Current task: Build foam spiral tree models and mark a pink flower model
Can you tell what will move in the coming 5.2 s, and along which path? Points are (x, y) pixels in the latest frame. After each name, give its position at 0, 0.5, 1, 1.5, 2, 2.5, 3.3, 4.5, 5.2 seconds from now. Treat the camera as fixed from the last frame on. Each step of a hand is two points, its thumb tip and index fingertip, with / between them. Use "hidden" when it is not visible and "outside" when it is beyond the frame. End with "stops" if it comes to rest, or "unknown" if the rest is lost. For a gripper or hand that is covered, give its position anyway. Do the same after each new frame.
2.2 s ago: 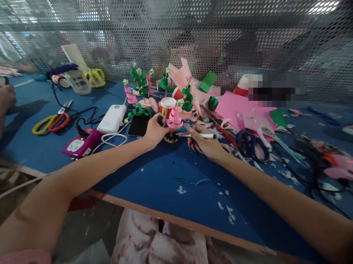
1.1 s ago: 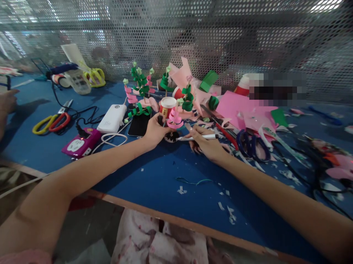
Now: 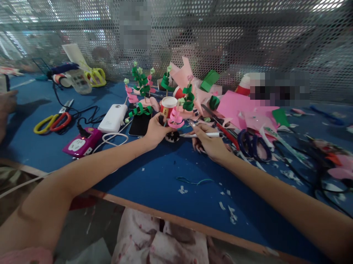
left hand: (181, 128)/(163, 123) (182, 128)/(163, 123) (181, 128)/(163, 123) (181, 129)/(163, 123) (181, 129)/(163, 123) (181, 129)/(162, 123) (180, 134)/(170, 120) (180, 131)/(164, 120) (180, 130)/(164, 121)
right hand: (191, 126)/(192, 137) (191, 125)/(192, 137) (192, 124)/(192, 136) (194, 123)/(194, 136) (193, 124)/(193, 137) (192, 124)/(193, 137) (193, 125)/(192, 137) (189, 125)/(186, 136) (190, 122)/(187, 132)

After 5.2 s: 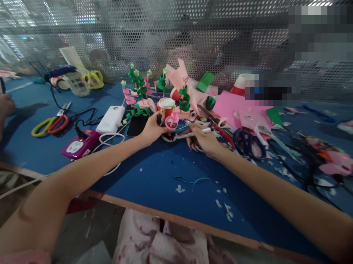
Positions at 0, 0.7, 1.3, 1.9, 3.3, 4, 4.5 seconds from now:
right hand: (186, 123)/(183, 133) (188, 122)/(182, 130) (190, 122)/(191, 135) (193, 120)/(185, 128) (192, 119)/(185, 128) (194, 116)/(184, 126) (196, 116)/(183, 124)

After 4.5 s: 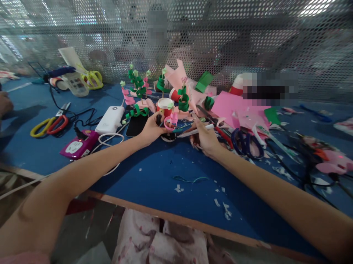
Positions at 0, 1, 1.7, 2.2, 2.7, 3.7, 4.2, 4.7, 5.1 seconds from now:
right hand: (194, 116)/(182, 124) (194, 116)/(183, 124) (194, 117)/(183, 124) (191, 119)/(183, 127) (192, 119)/(186, 129) (193, 118)/(185, 126) (194, 120)/(186, 130) (184, 125)/(182, 135) (183, 125)/(180, 133)

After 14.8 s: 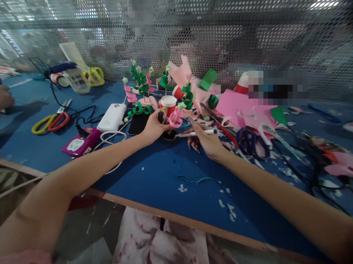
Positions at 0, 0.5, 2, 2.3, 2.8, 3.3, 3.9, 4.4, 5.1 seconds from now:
right hand: (190, 122)/(182, 127) (193, 121)/(185, 129) (193, 122)/(186, 131) (192, 122)/(185, 129) (194, 121)/(188, 131) (194, 121)/(187, 130) (193, 122)/(190, 133) (194, 121)/(187, 130) (195, 121)/(190, 132)

